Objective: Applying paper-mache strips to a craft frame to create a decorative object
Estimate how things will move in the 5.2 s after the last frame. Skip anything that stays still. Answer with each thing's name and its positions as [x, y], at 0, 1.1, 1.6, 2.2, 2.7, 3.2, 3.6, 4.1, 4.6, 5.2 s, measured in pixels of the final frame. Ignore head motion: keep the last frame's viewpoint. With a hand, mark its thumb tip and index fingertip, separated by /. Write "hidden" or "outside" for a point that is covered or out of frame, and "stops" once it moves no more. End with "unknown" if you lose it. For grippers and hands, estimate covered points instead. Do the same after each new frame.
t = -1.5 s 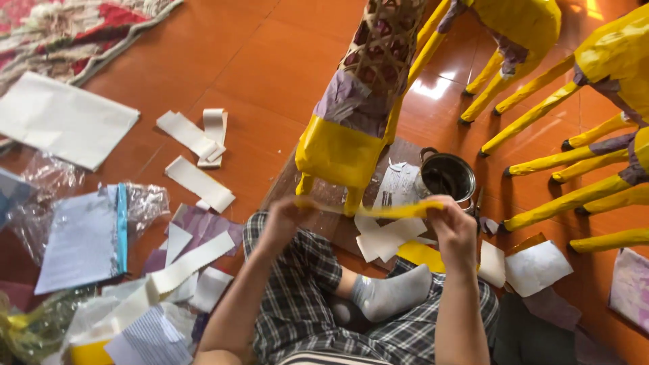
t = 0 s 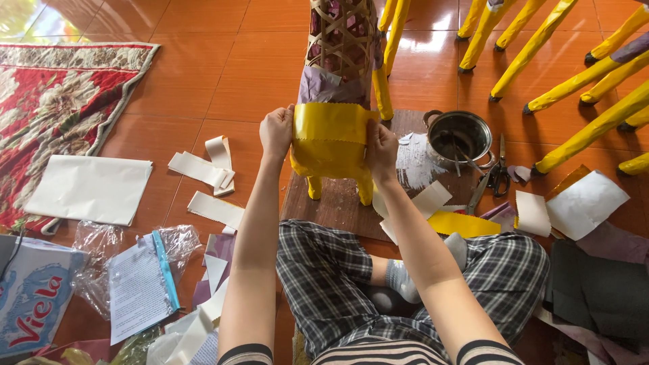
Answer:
glossy yellow paper strip: [331, 123] [326, 116] [315, 114] [317, 119] [322, 124] stops
white-backed paper strip: [382, 204] [382, 204] [382, 204] [382, 204] [382, 204] [379, 197] [386, 202] [384, 186] [382, 191] [380, 196]
thin glue brush: [467, 158] [467, 158] [467, 158] [467, 158] [467, 158] [467, 158] [467, 158] [463, 162] [455, 162] [445, 161]
left hand: [291, 104]/[291, 124] [286, 117]/[290, 111] [288, 107]/[300, 103] [282, 124]/[268, 117] [339, 225]/[344, 220] [383, 221]/[383, 222] [381, 228]/[385, 213] [383, 213]/[376, 201] [384, 215]/[371, 202] [380, 221]/[373, 203]
right hand: [373, 121]/[364, 143] [371, 115]/[376, 103] [358, 111]/[344, 106] [351, 134]/[360, 107] [392, 231]/[396, 220] [396, 227]/[398, 229] [433, 179]/[449, 167] [482, 168]/[480, 171] [474, 157]/[474, 161] [456, 180]/[457, 185]

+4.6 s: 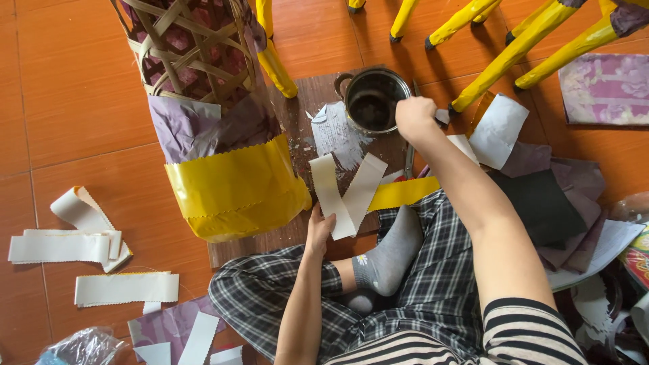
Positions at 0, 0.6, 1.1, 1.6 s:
thin glue brush: [393, 129] [387, 136] [344, 193] [347, 210]
left hand: [338, 214]/[317, 200] [334, 217]/[318, 197] [343, 228]/[331, 203] [343, 217]/[339, 211]
right hand: [408, 115]/[407, 118] [402, 152]/[403, 155] [373, 217]/[363, 201] [375, 233]/[364, 212]

